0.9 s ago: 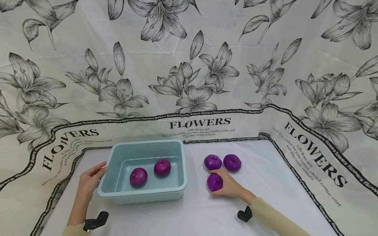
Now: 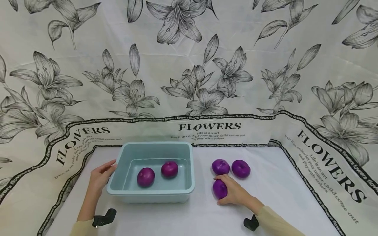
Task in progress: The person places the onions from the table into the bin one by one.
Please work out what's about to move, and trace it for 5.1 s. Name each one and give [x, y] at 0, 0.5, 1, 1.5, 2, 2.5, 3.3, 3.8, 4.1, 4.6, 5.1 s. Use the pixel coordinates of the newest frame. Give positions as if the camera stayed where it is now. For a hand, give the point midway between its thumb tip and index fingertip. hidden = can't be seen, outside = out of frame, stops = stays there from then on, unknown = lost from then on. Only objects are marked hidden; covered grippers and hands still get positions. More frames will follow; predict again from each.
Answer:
purple onion: [220, 189] [219, 188] [216, 181] [210, 158] [191, 146] [172, 144] [154, 157] [153, 162] [155, 165] stops
right hand: [221, 189] [220, 189] [217, 182] [211, 158] [192, 147] [175, 147] [157, 159] [158, 163] [160, 166] stops

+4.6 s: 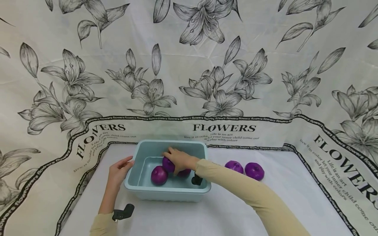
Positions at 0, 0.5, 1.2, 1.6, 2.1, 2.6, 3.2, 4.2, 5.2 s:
right hand: [174, 165] [176, 164] [177, 158] [179, 153] [187, 148] [202, 151] [221, 155] [241, 161] [239, 167]

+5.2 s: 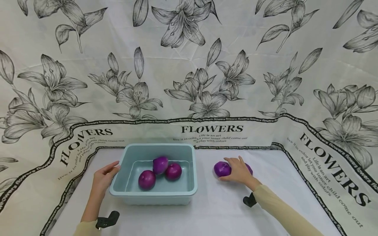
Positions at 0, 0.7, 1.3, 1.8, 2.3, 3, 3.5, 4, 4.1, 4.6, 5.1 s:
purple onion: [222, 170] [218, 171] [214, 171] [214, 170] [213, 171] [212, 170] [212, 170] [209, 166] [208, 163] [206, 150] [195, 138]
right hand: [227, 168] [222, 170] [218, 171] [217, 171] [216, 171] [215, 172] [216, 172] [214, 168] [213, 166] [211, 151] [199, 141]

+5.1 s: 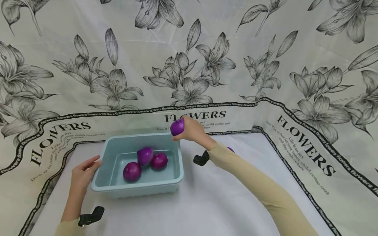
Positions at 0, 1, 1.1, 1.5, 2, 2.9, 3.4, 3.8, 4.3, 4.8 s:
purple onion: [178, 127] [149, 128] [146, 129] [135, 135] [126, 146] [122, 157] [124, 159] [125, 163] stops
right hand: [183, 130] [153, 131] [150, 132] [139, 136] [131, 147] [130, 156] [131, 159] [132, 157] [134, 154] [137, 146]

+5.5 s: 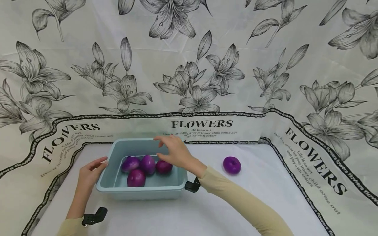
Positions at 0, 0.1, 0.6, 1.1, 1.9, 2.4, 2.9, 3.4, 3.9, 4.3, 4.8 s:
right hand: [162, 146] [166, 146] [184, 149] [203, 151] [232, 158] [235, 160] [231, 161] [232, 163] [230, 164] stops

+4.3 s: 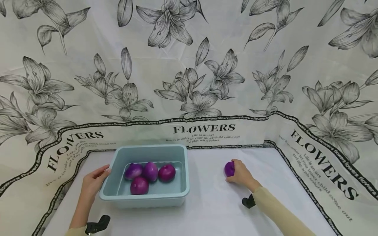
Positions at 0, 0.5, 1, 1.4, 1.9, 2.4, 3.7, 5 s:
purple onion: [231, 169] [230, 172] [229, 172] [228, 169] [217, 163] [205, 154] [158, 152] [158, 163]
right hand: [234, 169] [234, 171] [234, 170] [234, 166] [222, 160] [207, 152] [164, 152] [164, 162]

